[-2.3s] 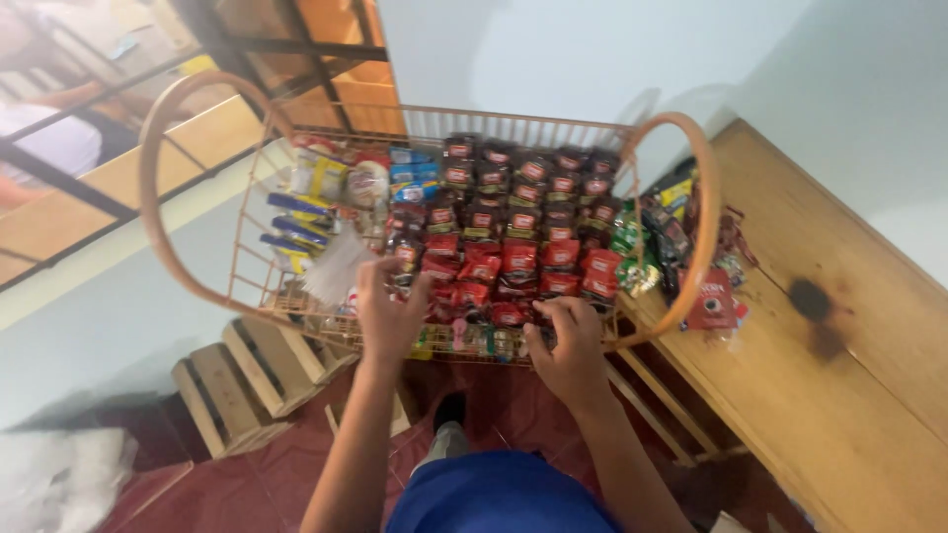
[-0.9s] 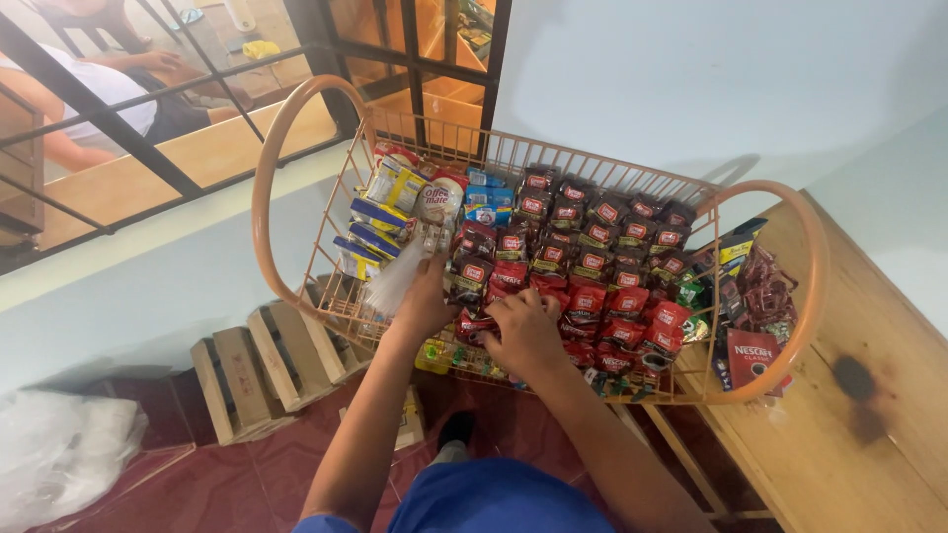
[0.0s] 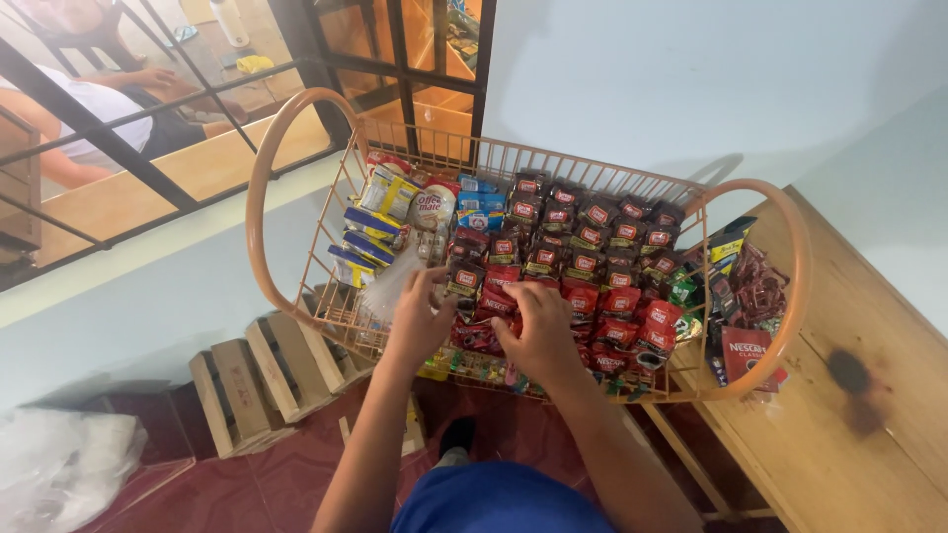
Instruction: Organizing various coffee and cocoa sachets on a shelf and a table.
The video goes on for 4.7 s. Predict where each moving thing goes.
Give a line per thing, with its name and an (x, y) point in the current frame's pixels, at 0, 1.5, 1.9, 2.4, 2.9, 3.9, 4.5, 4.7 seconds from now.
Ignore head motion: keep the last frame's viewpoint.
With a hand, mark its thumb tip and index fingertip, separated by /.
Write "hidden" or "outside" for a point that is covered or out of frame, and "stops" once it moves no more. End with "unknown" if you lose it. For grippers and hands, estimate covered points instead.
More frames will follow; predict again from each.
red Nescafe Classic pouch: (751, 358) (751, 358) (751, 358) (751, 358) (732, 338) (796, 427) (696, 473) (654, 482)
left hand: (448, 293)/(443, 269) outside/(771, 532) (743, 528)/(746, 502) (710, 413)/(701, 399) (700, 338)/(685, 328) (746, 391)/(754, 399) (643, 438)/(656, 439) (599, 447)/(614, 447)
right hand: (493, 324)/(506, 288) outside outside (732, 466)/(752, 451) (742, 349)/(762, 338) (776, 433)/(755, 403) (680, 490)/(664, 459) (647, 485)/(625, 450)

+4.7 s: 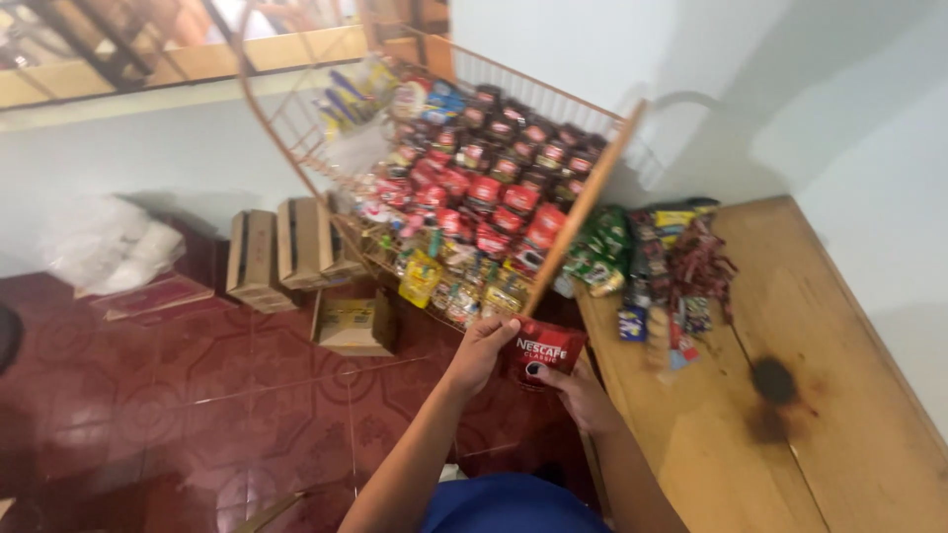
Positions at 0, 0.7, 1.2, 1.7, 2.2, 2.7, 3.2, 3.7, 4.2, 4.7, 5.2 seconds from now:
red Nescafe Classic pouch: (541, 355) (415, 265) (395, 166) (407, 53) (398, 58) (386, 65) (375, 49) (383, 56) (376, 58) stops
bundle of white translucent packets: (357, 148) (357, 148) (357, 148) (357, 148) (369, 92) (365, 94) (374, 108) (371, 107) (333, 61) (357, 87) (349, 101)
left hand: (510, 322)/(524, 327) (372, 272)/(381, 269) (349, 159)/(359, 160) (342, 93)/(344, 81) (356, 86)/(345, 51) (351, 87)/(342, 47) (352, 109)/(362, 83) (354, 105)/(362, 79) (329, 53)/(322, 33) (341, 79)/(343, 70) (345, 101)/(352, 94)
right hand: (540, 368)/(537, 339) (408, 262)/(400, 259) (391, 151)/(402, 155) (404, 47)/(419, 35) (396, 49)/(408, 43) (392, 55)/(388, 38) (379, 37)/(377, 32) (390, 51)/(389, 33) (335, 55)/(344, 55) (361, 75)/(371, 76) (361, 104)/(371, 112)

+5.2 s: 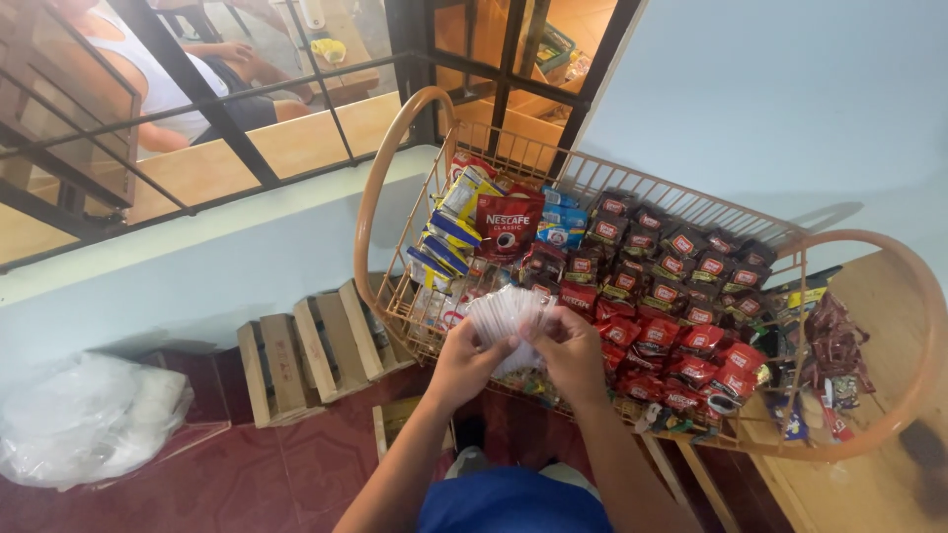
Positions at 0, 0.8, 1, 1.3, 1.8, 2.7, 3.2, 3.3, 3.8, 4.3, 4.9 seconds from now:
bundle of white translucent packets: (507, 323) (531, 431) (519, 442) (482, 409) (446, 275) (424, 278) (426, 273) (420, 278) (395, 304) stops
left hand: (517, 339)/(513, 317) (547, 484)/(529, 447) (527, 497)/(518, 457) (473, 454)/(457, 434) (416, 362)/(390, 335) (401, 345)/(398, 299) (404, 351)/(404, 311) (408, 353)/(403, 311) (514, 401)/(513, 379) outside outside
right hand: (525, 326)/(530, 327) (551, 468)/(545, 433) (537, 482)/(525, 452) (484, 463)/(491, 431) (438, 290)/(459, 293) (414, 302)/(449, 270) (435, 295)/(446, 265) (434, 308)/(457, 275) (525, 415)/(544, 363) outside outside

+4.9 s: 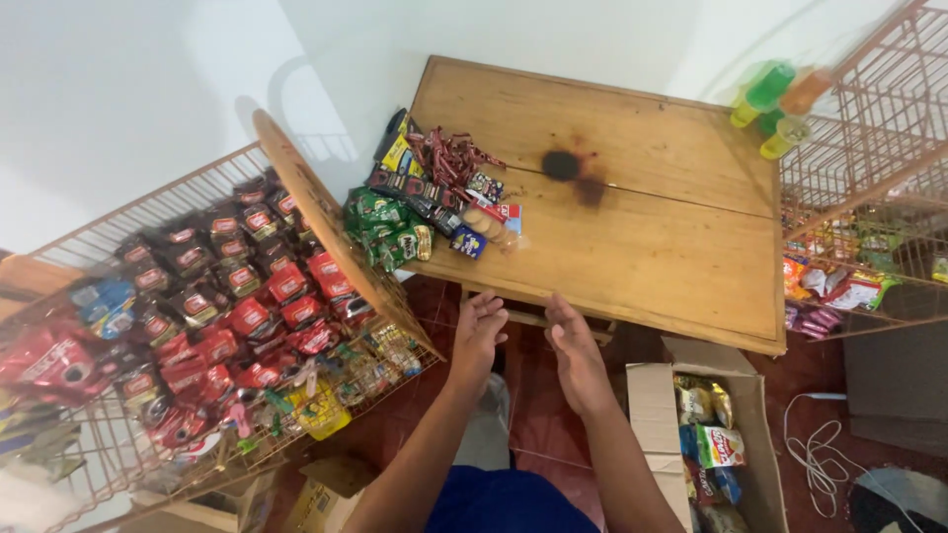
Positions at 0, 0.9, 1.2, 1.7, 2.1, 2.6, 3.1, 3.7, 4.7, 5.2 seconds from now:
strip of green Milo sachets: hidden (377, 203) (377, 203) (405, 170) (428, 156) (496, 70) (615, 31) (631, 120) (632, 159) (657, 147)
left hand: (500, 312)/(493, 293) (404, 236)/(356, 249) (403, 221)/(351, 241) (378, 195)/(355, 195) (401, 193)/(374, 199) (447, 192)/(410, 178) (485, 156)/(459, 143) (623, 139)/(607, 120) (627, 233)/(636, 223) (622, 180)/(634, 190)
right hand: (556, 324)/(555, 295) (428, 230)/(413, 201) (427, 230)/(413, 211) (441, 143)/(439, 137) (459, 109)/(455, 104) outside outside (677, 116)/(703, 85) (659, 201)/(615, 211) (697, 151)/(685, 141)

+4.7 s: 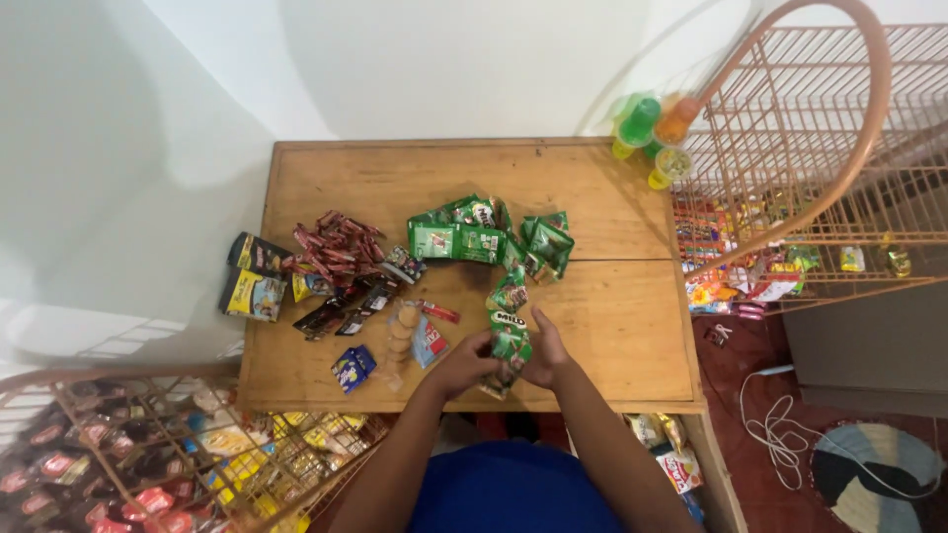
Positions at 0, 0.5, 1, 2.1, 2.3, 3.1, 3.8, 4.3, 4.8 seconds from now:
strip of green Milo sachets: (496, 266) (506, 275) (531, 292) (533, 233) (534, 235) (521, 269) (508, 337) (539, 367) (577, 315)
left hand: (505, 364)/(515, 345) (479, 315)/(503, 309) (525, 255)/(558, 245) (510, 246)/(528, 236) (496, 256)/(490, 273) (531, 333)/(540, 331) (503, 370)/(521, 382) (537, 406)/(530, 390) (554, 370)/(553, 318)
right hand: (539, 304)/(495, 324) (541, 291)/(529, 272) (546, 328)/(533, 316) (580, 231)/(597, 215) (597, 178)/(602, 167) (533, 253)/(538, 251) (528, 393)/(540, 360) (557, 387)/(549, 382) (596, 311)/(592, 282)

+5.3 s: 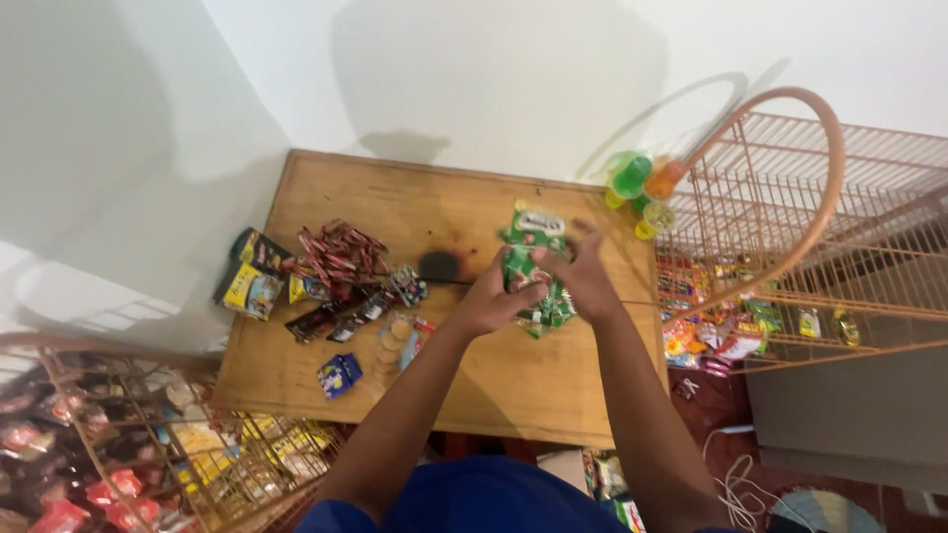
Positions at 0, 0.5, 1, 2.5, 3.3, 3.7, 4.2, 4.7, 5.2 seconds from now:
strip of green Milo sachets: (535, 266) (544, 179) (642, 160) (582, 297) (560, 373) (552, 382) (589, 388) (603, 379) (554, 358)
left hand: (543, 289)/(535, 249) (552, 206)/(526, 158) (533, 234)/(534, 225) (585, 325)/(584, 283) (535, 373)/(536, 373) (534, 391)/(539, 372) (522, 327)/(520, 316) (543, 359)/(542, 348) (526, 395)/(521, 365)
right hand: (546, 240)/(580, 216) (553, 144)/(575, 113) (658, 151)/(679, 88) (602, 308)/(591, 287) (607, 366)/(582, 370) (581, 377)/(567, 374) (662, 394)/(629, 369) (686, 381)/(661, 350) (591, 334)/(577, 334)

